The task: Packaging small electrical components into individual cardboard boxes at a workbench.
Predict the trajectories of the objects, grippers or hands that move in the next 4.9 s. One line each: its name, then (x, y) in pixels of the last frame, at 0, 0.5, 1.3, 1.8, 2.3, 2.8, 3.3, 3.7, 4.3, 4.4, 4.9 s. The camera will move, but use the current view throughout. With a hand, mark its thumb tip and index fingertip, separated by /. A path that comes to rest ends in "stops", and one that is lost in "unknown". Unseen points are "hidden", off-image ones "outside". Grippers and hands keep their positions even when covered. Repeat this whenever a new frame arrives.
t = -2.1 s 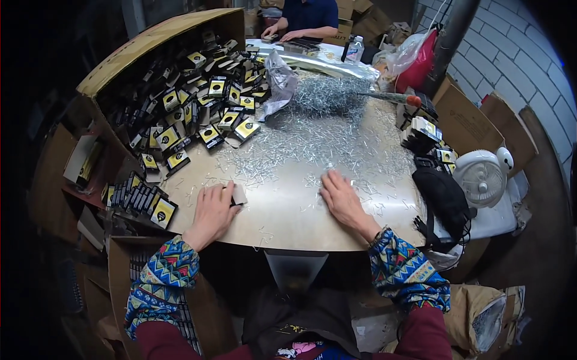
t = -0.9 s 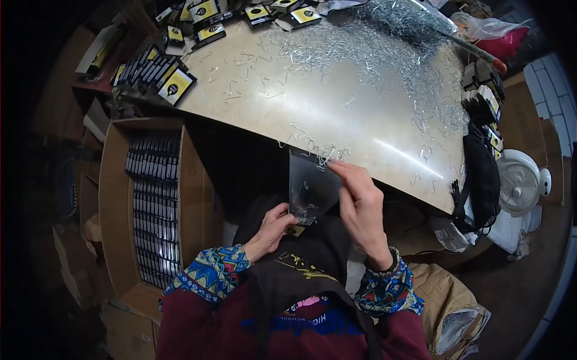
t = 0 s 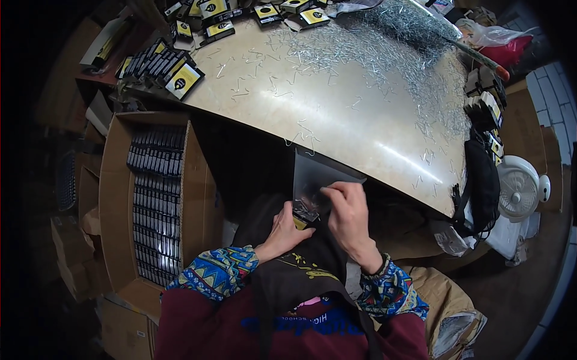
small black and yellow box: (304, 216) (287, 219) (313, 178) (318, 180) (315, 181) (312, 185) (303, 174) (212, 81) (200, 79) (198, 78) (188, 77)
small black and yellow box: (219, 30) (219, 30) (219, 30) (219, 30) (219, 30) (219, 30) (219, 30) (219, 30) (223, 37) (230, 39) (264, 75)
left hand: (311, 230)/(296, 206) (299, 229)/(288, 195) (317, 197)/(307, 159) (320, 193)/(310, 158) (324, 196)/(311, 155) (319, 194)/(307, 164) (311, 188)/(298, 163) (227, 95)/(215, 76) (220, 46)/(214, 30) (228, 46)/(223, 26) (262, 76)/(259, 63)
right hand: (337, 204)/(326, 189) (325, 207)/(320, 196) (339, 179)/(344, 158) (323, 189)/(326, 172) (324, 191)/(329, 172) (320, 185)/(321, 173) (314, 183)/(312, 174) (332, 178)/(329, 166) (312, 77)/(310, 60) (324, 82)/(326, 67) (374, 128)/(375, 113)

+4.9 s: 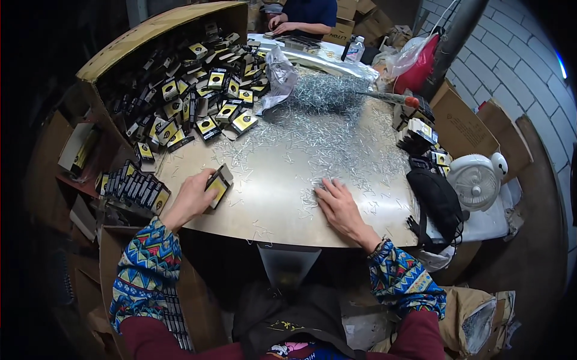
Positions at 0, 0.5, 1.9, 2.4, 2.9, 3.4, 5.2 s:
small black and yellow box: (217, 187) (236, 278) (280, 295) (271, 287) (280, 268) (278, 262) (283, 217)
left hand: (216, 188)/(211, 176) (227, 266)/(233, 262) (292, 299)/(277, 285) (289, 290)/(268, 266) (297, 276)/(270, 248) (294, 270)/(261, 241) (285, 217)/(277, 199)
right hand: (319, 203)/(316, 189) (312, 198)/(311, 178) (293, 304)/(279, 294) (285, 286)/(283, 277) (302, 252)/(299, 252) (301, 246)/(302, 238) (301, 221)/(300, 205)

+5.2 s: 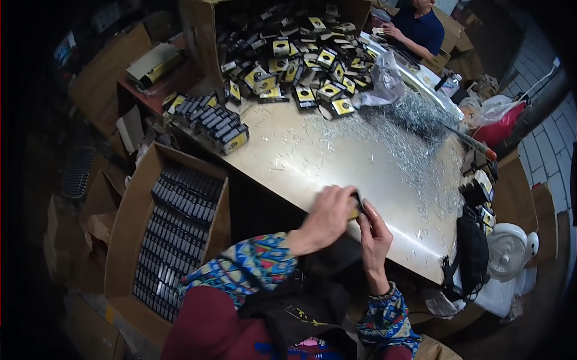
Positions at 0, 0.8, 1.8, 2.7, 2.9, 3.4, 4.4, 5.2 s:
small black and yellow box: (354, 206) hidden (249, 146) stops
small black and yellow box: (343, 107) hidden (282, 234) (308, 280) (301, 275) (310, 269) (315, 258) (313, 250)
left hand: (350, 208)/(350, 188) (347, 113)/(345, 88) (272, 218)/(281, 214) (313, 290)/(302, 267) (304, 288)/(297, 265) (314, 279)/(307, 250) (320, 265)/(312, 238) (314, 258)/(310, 238)
right hand: (361, 217)/(366, 202) (379, 192)/(383, 177) (353, 187)/(357, 171) (324, 273)/(318, 260) (308, 288)/(302, 274) (312, 267)/(317, 262) (324, 264)/(321, 253) (318, 257)/(320, 249)

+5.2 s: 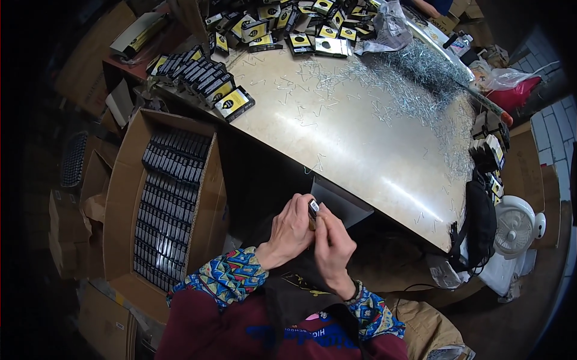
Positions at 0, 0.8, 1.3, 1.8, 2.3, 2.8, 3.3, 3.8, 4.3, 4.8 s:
small black and yellow box: (313, 212) (253, 100) (248, 101) stops
small black and yellow box: (221, 42) (221, 42) (266, 78) (324, 133) (268, 209) (303, 251) (308, 242) (289, 245) (323, 209) (323, 205)
left hand: (314, 220)/(310, 198) (237, 69)/(236, 61) (230, 37)/(241, 29) (317, 149)/(321, 118) (269, 198)/(275, 190) (306, 240)/(307, 233) (313, 254)/(304, 228) (293, 256)/(290, 225) (318, 235)/(309, 190) (326, 219)/(317, 184)
right hand: (318, 219)/(321, 211) (247, 123)/(276, 78) (364, 119)/(371, 106) (394, 142)/(400, 130) (383, 140)/(387, 124) (330, 190)/(349, 172) (324, 236)/(319, 225) (319, 245)/(316, 230) (350, 208)/(349, 201) (333, 213)/(337, 196)

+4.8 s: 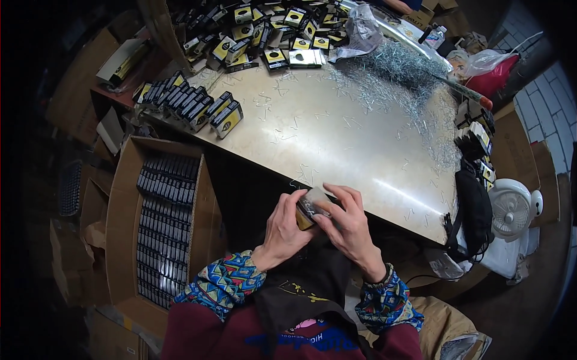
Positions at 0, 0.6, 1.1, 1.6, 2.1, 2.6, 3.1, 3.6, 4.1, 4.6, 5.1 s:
small black and yellow box: (309, 211) (308, 210) (323, 195) (316, 201) (317, 202) (315, 210) (317, 210) (317, 209) (311, 212) (315, 216) (313, 212)
left hand: (316, 224)/(302, 191) (313, 224)/(302, 190) (317, 224)/(305, 182) (320, 219)/(307, 183) (321, 220)/(307, 183) (319, 224)/(311, 186) (323, 223)/(315, 187) (322, 222)/(318, 184) (319, 221)/(311, 193) (316, 226)/(310, 201) (316, 217)/(308, 198)
right hand: (320, 217)/(321, 200) (330, 211)/(331, 204) (348, 194)/(348, 191) (339, 200)/(339, 190) (328, 213)/(331, 194) (329, 202)/(326, 199) (322, 213)/(327, 199) (327, 215)/(333, 198) (323, 216)/(321, 203) stops

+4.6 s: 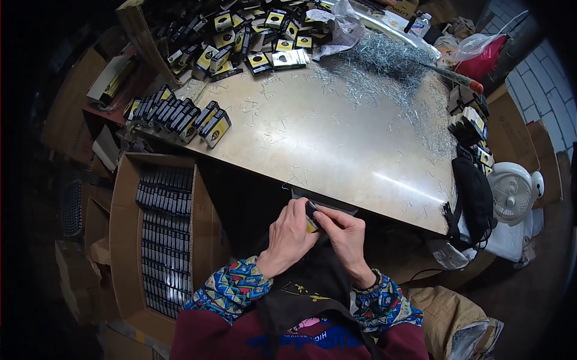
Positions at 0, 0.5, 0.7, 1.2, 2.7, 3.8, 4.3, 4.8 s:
small black and yellow box: (311, 217) (309, 213) (358, 175) (366, 160) (227, 124) stops
small black and yellow box: (285, 59) (285, 59) (285, 59) (285, 59) (249, 191) (297, 248) (288, 247) (305, 225)
left hand: (314, 227)/(305, 202) (313, 217)/(303, 199) (324, 212)/(312, 174) (321, 190)/(315, 165) (249, 172)/(255, 168) (309, 259)/(295, 242) (300, 252)/(287, 231) (310, 237)/(298, 206)
right hand: (317, 215)/(317, 205) (315, 217)/(315, 207) (369, 187)/(370, 172) (369, 168)/(371, 150) (377, 150)/(377, 136) (308, 261)/(299, 246) (315, 238)/(312, 229) (317, 227)/(319, 211)

